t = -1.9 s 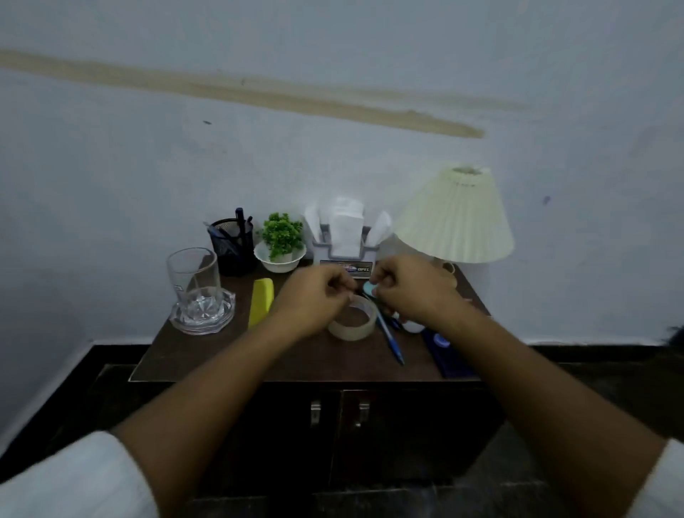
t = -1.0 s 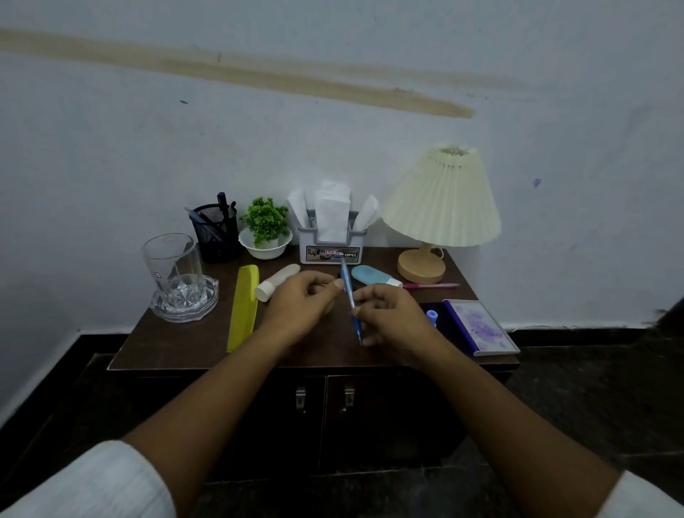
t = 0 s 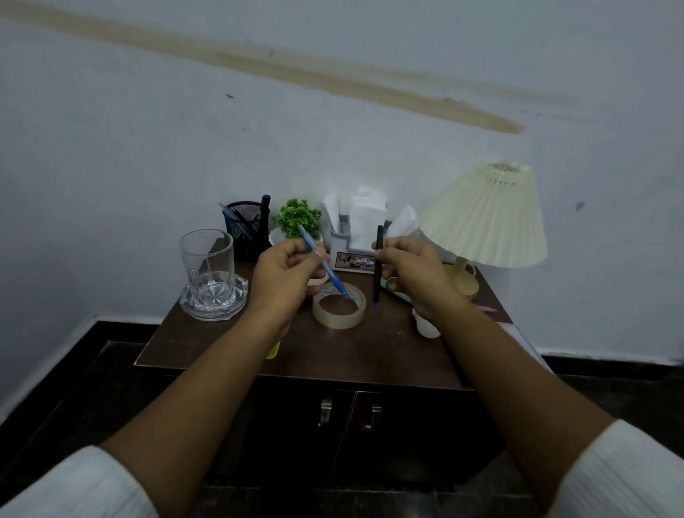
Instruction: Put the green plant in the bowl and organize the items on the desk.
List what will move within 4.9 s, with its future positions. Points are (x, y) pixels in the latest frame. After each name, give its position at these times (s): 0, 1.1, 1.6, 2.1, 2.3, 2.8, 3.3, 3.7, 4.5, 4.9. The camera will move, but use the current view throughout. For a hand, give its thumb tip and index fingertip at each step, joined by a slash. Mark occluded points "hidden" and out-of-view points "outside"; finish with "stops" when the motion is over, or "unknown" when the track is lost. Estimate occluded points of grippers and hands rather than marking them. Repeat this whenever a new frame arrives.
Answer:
blue pen: (324, 263) (216, 168) (236, 209) hidden hidden hidden hidden hidden hidden hidden
black pen: (378, 266) (247, 185) (243, 211) hidden hidden hidden hidden hidden hidden hidden
pink pen: (481, 309) (481, 309) (481, 309) (481, 309) (481, 309) (481, 309) (473, 304) (497, 309) (275, 183) (247, 199)
left hand: (319, 247)/(323, 246) (215, 159)/(215, 152) (234, 195)/(228, 192) (295, 189)/(299, 183) (377, 257)/(379, 253) (426, 292)/(432, 288) (425, 283)/(435, 282) (426, 292)/(435, 285) (218, 181)/(225, 169) (203, 182)/(210, 172)
right hand: (379, 252)/(376, 253) (276, 172)/(268, 163) (269, 199)/(263, 185) (353, 218)/(334, 213) (427, 273)/(406, 269) (493, 301)/(482, 299) (487, 301)/(488, 305) (513, 298)/(510, 303) (296, 164)/(293, 156) (259, 177)/(252, 181)

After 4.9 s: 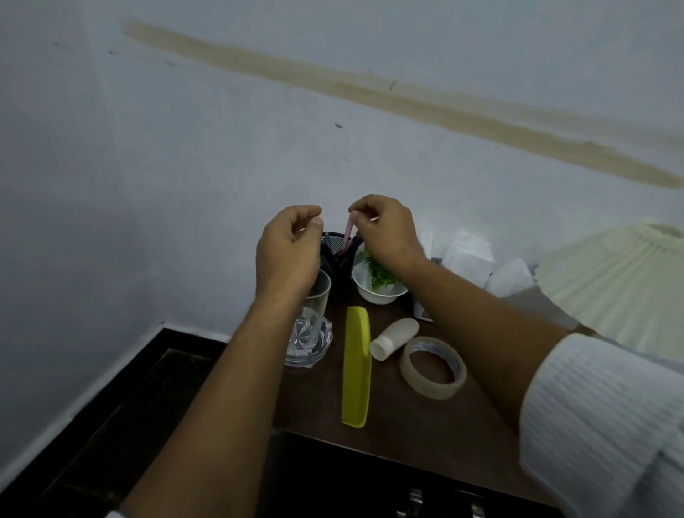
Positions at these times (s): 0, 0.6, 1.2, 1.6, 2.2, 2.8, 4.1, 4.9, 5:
pink pen: (347, 235) (334, 237) (323, 239) stops
light blue squeeze bottle: (491, 352) (491, 352) (491, 352) (474, 331) (419, 375) (425, 379) stops
small blue stamp: (610, 453) (610, 453) (610, 453) (610, 453) (610, 453) (610, 453) (610, 453) (615, 424) (598, 414)
purple ink pad with lid: (680, 494) (680, 494) (680, 494) (680, 494) (680, 494) (680, 494) (680, 494) (656, 472) (674, 481)
left hand: (312, 216)/(317, 204) (378, 223)/(387, 215) (379, 362)/(398, 323) (395, 344)/(390, 320) (394, 374)/(386, 333) (385, 355)/(381, 304) (561, 473)/(551, 443) (629, 433)/(616, 425) (616, 423)/(604, 418)
right hand: (359, 211)/(351, 214) (418, 263)/(417, 264) (500, 363)/(496, 342) (496, 352)/(495, 330) (435, 386)/(435, 360) (447, 402)/(464, 341) (628, 433)/(629, 407) outside outside

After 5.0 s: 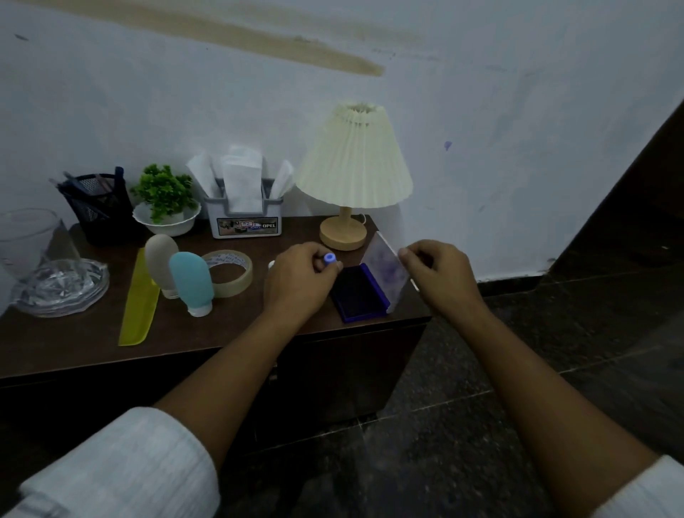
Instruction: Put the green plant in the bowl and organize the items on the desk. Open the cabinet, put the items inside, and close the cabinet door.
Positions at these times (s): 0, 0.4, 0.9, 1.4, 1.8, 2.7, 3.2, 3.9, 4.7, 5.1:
small blue stamp: (329, 260) (318, 289) (336, 290) stops
purple ink pad with lid: (372, 284) (350, 286) (379, 281) (387, 285) stops
dark brown cabinet door: (173, 413) (173, 413) (173, 413) (173, 413) (173, 413) (141, 441) (106, 499) outside outside outside
left hand: (339, 262)/(334, 262) (327, 288)/(319, 289) (342, 293)/(336, 283) (295, 359)/(293, 358) (204, 407)/(192, 409) (178, 443)/(194, 441) outside/(91, 512) outside outside (193, 394)/(206, 381)
right hand: (404, 251)/(400, 262) (335, 305)/(353, 286) (362, 299)/(389, 281) (311, 350)/(311, 357) (236, 424)/(235, 389) (256, 399)/(230, 408) (169, 479)/(160, 495) outside (61, 508)/(30, 507) (254, 409)/(247, 403)

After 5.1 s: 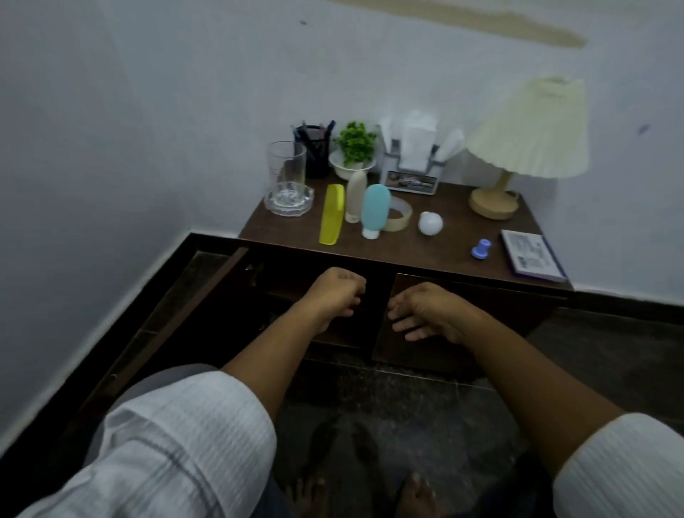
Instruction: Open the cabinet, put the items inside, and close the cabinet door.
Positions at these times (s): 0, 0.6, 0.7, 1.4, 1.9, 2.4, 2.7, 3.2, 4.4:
small blue stamp: (481, 249) (481, 249) (481, 249) (481, 249) (481, 249) (481, 249) (481, 249) (481, 249) (442, 307)
purple ink pad with lid: (532, 255) (532, 255) (532, 255) (532, 255) (532, 255) (532, 255) (522, 251) (513, 255) (471, 312)
dark brown cabinet door: (460, 331) (466, 340) (469, 353) (568, 424) (598, 434) (575, 387) stops
left hand: (362, 286)/(368, 283) (398, 290)/(413, 302) (410, 301)/(426, 320) (574, 393)/(581, 435) (648, 396)/(641, 443) (519, 303)/(524, 311) (474, 255)/(471, 247) (487, 253)/(482, 249) (446, 309)/(442, 305)
right hand: (399, 312)/(392, 308) (442, 325)/(430, 324) (450, 334)/(438, 342) (600, 424)/(601, 432) (653, 432)/(650, 440) (543, 301)/(546, 294) (514, 258)/(541, 249) (498, 268)/(531, 253) (461, 319)/(484, 316)

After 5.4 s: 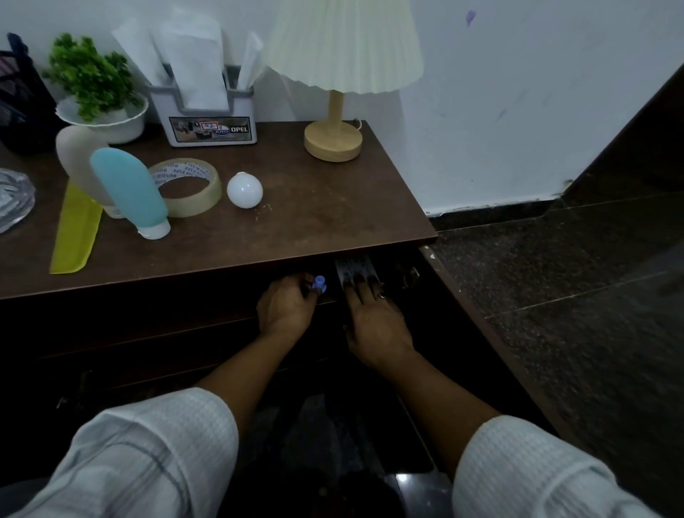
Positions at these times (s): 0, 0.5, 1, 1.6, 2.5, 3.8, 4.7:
small blue stamp: (318, 284) (333, 279) stops
small white light bulb: (245, 190) (245, 190) (245, 190) (245, 190) (264, 200) (282, 302) (300, 276)
left hand: (323, 281)/(315, 278) (327, 279)/(323, 270) (327, 303)/(317, 280) (226, 293)/(220, 277) (146, 203)/(67, 183) (201, 334)/(216, 319) (251, 330)/(252, 294)
right hand: (350, 328)/(352, 283) (356, 333)/(356, 285) (353, 341)/(355, 295) (253, 251)/(263, 249) (245, 202)/(257, 194) (262, 300)/(283, 307) (293, 298)/(299, 267)

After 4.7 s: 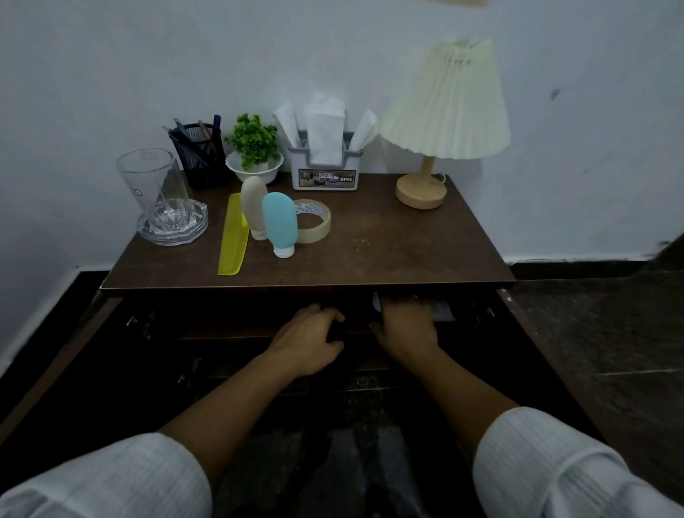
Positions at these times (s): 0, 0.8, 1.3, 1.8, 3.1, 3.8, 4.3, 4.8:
yellow comb: (233, 235) (233, 235) (231, 265) (307, 336) (345, 312) (354, 310) (351, 319) (351, 319)
left hand: (341, 342)/(342, 313) (194, 283)/(211, 255) (216, 289)/(223, 302) (312, 371)/(318, 369) (333, 358)/(345, 326) (342, 349)/(344, 317) (275, 267)/(266, 277) (263, 225)/(243, 185)
right hand: (372, 322)/(379, 295) (229, 295)/(224, 263) (242, 316)/(245, 308) (327, 389)/(327, 380) (365, 376)/(351, 337) (371, 366)/(364, 331) (304, 278)/(308, 264) (272, 233)/(285, 207)

